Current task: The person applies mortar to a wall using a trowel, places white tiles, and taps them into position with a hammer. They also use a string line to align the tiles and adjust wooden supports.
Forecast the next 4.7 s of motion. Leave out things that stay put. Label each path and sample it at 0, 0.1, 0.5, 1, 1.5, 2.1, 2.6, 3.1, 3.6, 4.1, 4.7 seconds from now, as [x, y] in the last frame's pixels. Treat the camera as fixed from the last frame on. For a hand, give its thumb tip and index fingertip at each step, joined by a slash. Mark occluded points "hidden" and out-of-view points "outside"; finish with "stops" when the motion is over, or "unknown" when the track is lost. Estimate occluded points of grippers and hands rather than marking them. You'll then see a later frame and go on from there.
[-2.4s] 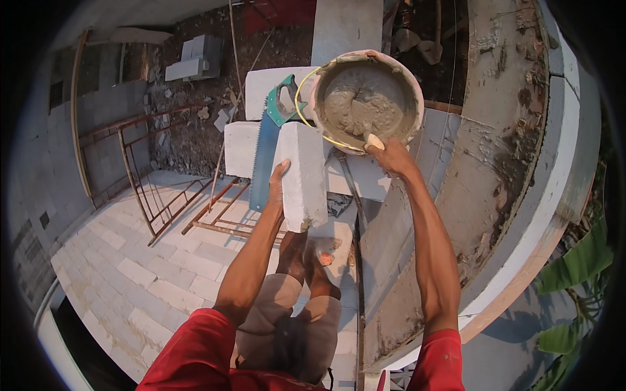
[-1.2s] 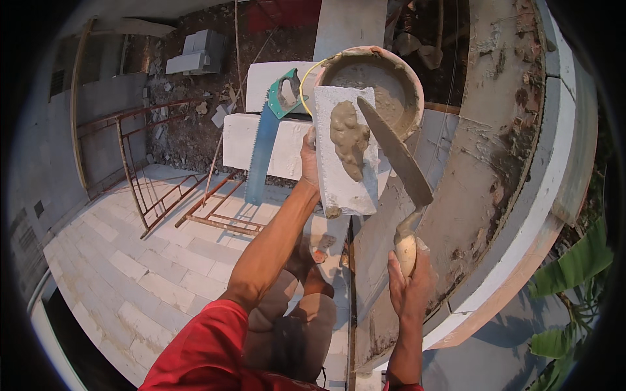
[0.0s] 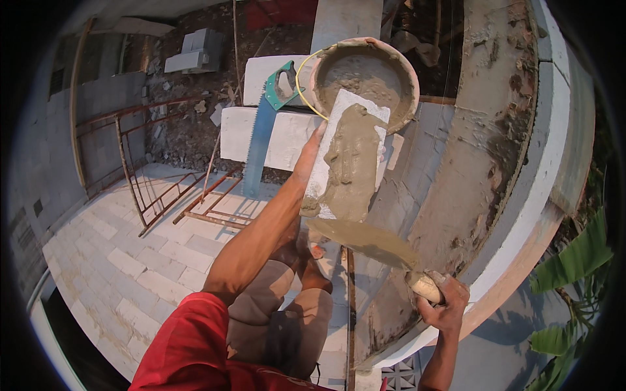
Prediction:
small white concrete block: [348, 159] [349, 166] [327, 205] [317, 214] [314, 209] [300, 203] [385, 250] outside [373, 382] [370, 367] [369, 363]
wooden-handled trowel: [386, 252] [395, 238] [401, 200] [388, 207] [396, 209] [380, 116] [379, 133] stops
left hand: [324, 119]/[364, 125] [328, 128]/[366, 133] [318, 158]/[350, 161] [306, 168]/[336, 173] [309, 176]/[329, 184] [277, 176]/[296, 174] [373, 279]/[392, 216] outside [365, 379]/[377, 384] [362, 364]/[373, 369] [357, 363]/[371, 366]
right hand: [420, 296]/[430, 275] [425, 285]/[437, 264] [417, 228]/[431, 214] [423, 270]/[401, 269] [429, 265]/[417, 263] [389, 133]/[380, 148] [353, 242]/[345, 236] [299, 304]/[297, 296] [264, 285]/[263, 278] [266, 289]/[262, 281] [256, 282]/[252, 273]

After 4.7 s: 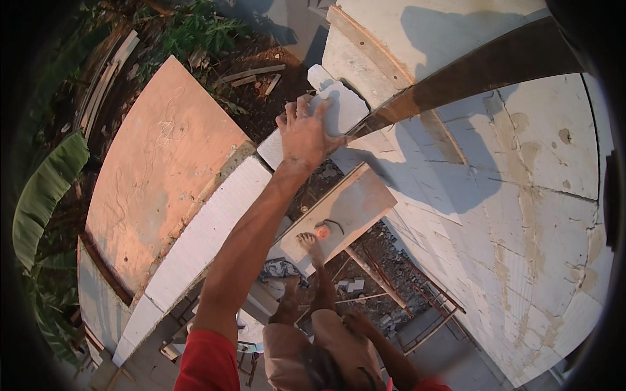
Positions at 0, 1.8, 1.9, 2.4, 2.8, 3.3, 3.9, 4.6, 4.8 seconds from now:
small white concrete block: [325, 119] [304, 140] stops
metal claw hammer: [243, 314] [243, 314] [243, 314] [243, 314] [257, 320] [380, 214] [364, 176] [392, 149] [386, 148]
left hand: [346, 142]/[330, 100] [261, 191]/[250, 158] [256, 262]/[246, 243] [266, 348]/[265, 342] [198, 343]/[199, 338] [253, 172]/[243, 151] [282, 160]/[266, 139] stops
right hand: [344, 318]/[345, 318] [330, 267]/[335, 264] [325, 272]/[329, 268] [245, 303]/[239, 299] [271, 317]/[274, 311] [368, 280]/[374, 286] [376, 235]/[379, 232] [398, 207]/[397, 209] [398, 204]/[397, 207]

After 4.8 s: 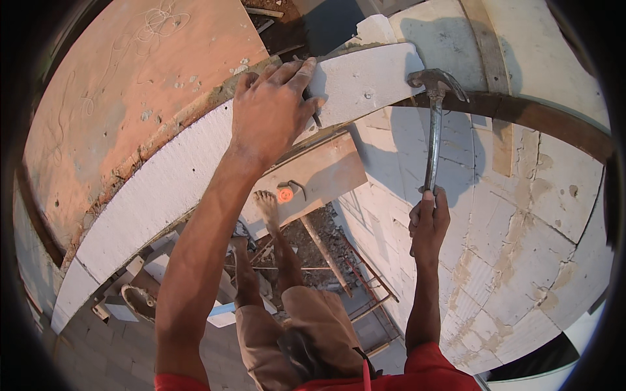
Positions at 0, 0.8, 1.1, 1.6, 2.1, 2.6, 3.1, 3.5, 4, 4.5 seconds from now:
metal claw hammer: [434, 130] [432, 131] [446, 124] [447, 122] [440, 120] [411, 123] [353, 160] [353, 169] [353, 180] [392, 146]
left hand: [315, 98]/[309, 61] [356, 80]/[355, 46] [354, 87]/[353, 46] [356, 88]/[357, 49] [350, 87]/[354, 50] [273, 98]/[263, 64] [262, 121]/[247, 89] [263, 122]/[249, 89] [265, 122]/[251, 89] [269, 127]/[254, 90]
right hand: [428, 191]/[419, 193] [428, 187]/[422, 188] [435, 189]/[428, 190] [440, 186]/[430, 190] [436, 184]/[429, 187] [417, 203]/[408, 202] [378, 227]/[381, 218] [376, 232]/[378, 222] [376, 238]/[379, 227] [397, 225]/[391, 223]

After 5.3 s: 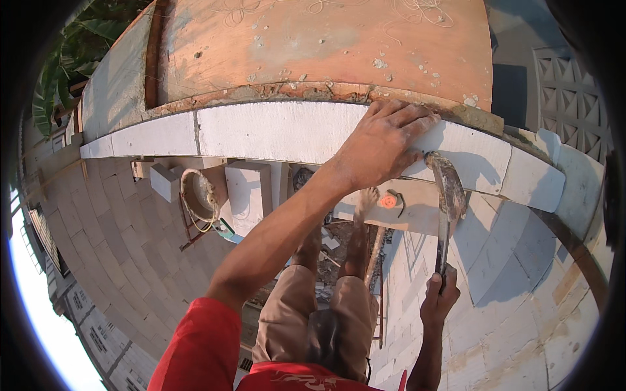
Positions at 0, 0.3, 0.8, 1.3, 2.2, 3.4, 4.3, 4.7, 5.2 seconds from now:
wooden-handled trowel: [206, 195] [206, 195] [206, 195] [206, 195] [206, 195] [203, 193] [198, 207] [263, 218] [552, 248]
metal claw hammer: [445, 220] [459, 219] [399, 186] [330, 180] [263, 207] [251, 207] stops
left hand: [414, 153]/[435, 117] [419, 151]/[436, 120] [246, 120]/[242, 85] [238, 137]/[233, 101] [246, 261]/[252, 259] [264, 252]/[268, 249] [256, 257]/[263, 253] [268, 252]/[275, 249] [275, 238]/[280, 236]
right hand: [438, 273]/[437, 265] [446, 275]/[444, 270] [396, 259]/[401, 256] [348, 241]/[364, 239] [274, 227]/[278, 217] [211, 193]/[213, 182] [211, 223]/[229, 223] [288, 273]/[307, 274] [500, 280]/[502, 281]

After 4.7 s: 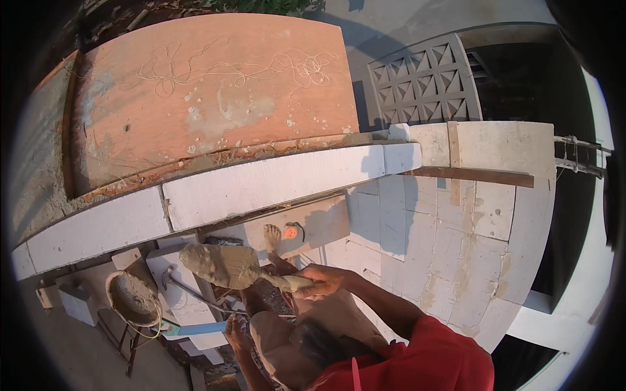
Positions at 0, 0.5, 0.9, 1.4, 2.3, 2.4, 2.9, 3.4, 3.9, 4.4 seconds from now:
wooden-handled trowel: [245, 270] [432, 182] [423, 175] [426, 172] [422, 171] [419, 171] [423, 164] [233, 268] [137, 296] [153, 299]
left hand: [232, 319]/[234, 314] [235, 300]/[235, 297] [237, 302]/[235, 300] [233, 303]/[231, 300] [234, 303]/[232, 301] [235, 304]/[233, 301] [242, 307]/[240, 304] [245, 313]/[245, 310] [248, 339]/[250, 335] [261, 339]/[263, 334]
right hand: [296, 294]/[302, 293] [413, 218]/[415, 219] [404, 200]/[412, 202] [403, 197]/[412, 199] [400, 197]/[408, 197] [398, 195]/[406, 196] [403, 192]/[408, 194] [273, 293]/[275, 277] [147, 299]/[145, 290] [164, 297]/[169, 288]

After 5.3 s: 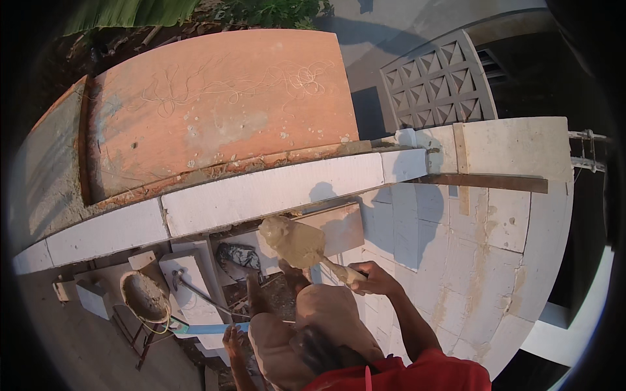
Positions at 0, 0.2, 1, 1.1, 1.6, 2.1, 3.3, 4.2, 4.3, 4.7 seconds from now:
wooden-handled trowel: [305, 249] [401, 207] [430, 185] [428, 184] [427, 181] [426, 183] [419, 189] [220, 293] [190, 306] [154, 298]
left hand: [234, 328]/[233, 323] [233, 315]/[233, 312] [237, 308]/[236, 306] [237, 308]/[236, 305] [233, 308]/[231, 305] [236, 308]/[235, 304] [233, 314]/[232, 310] [244, 324]/[246, 322] [245, 331]/[247, 328] [263, 351]/[266, 347]
right hand: [348, 286]/[344, 278] [404, 256]/[400, 251] [403, 211]/[415, 211] [403, 211]/[414, 211] [402, 207]/[416, 206] [402, 209]/[415, 207] [392, 218]/[409, 216] [259, 305]/[261, 292] [218, 310]/[221, 298] [162, 300]/[164, 292]

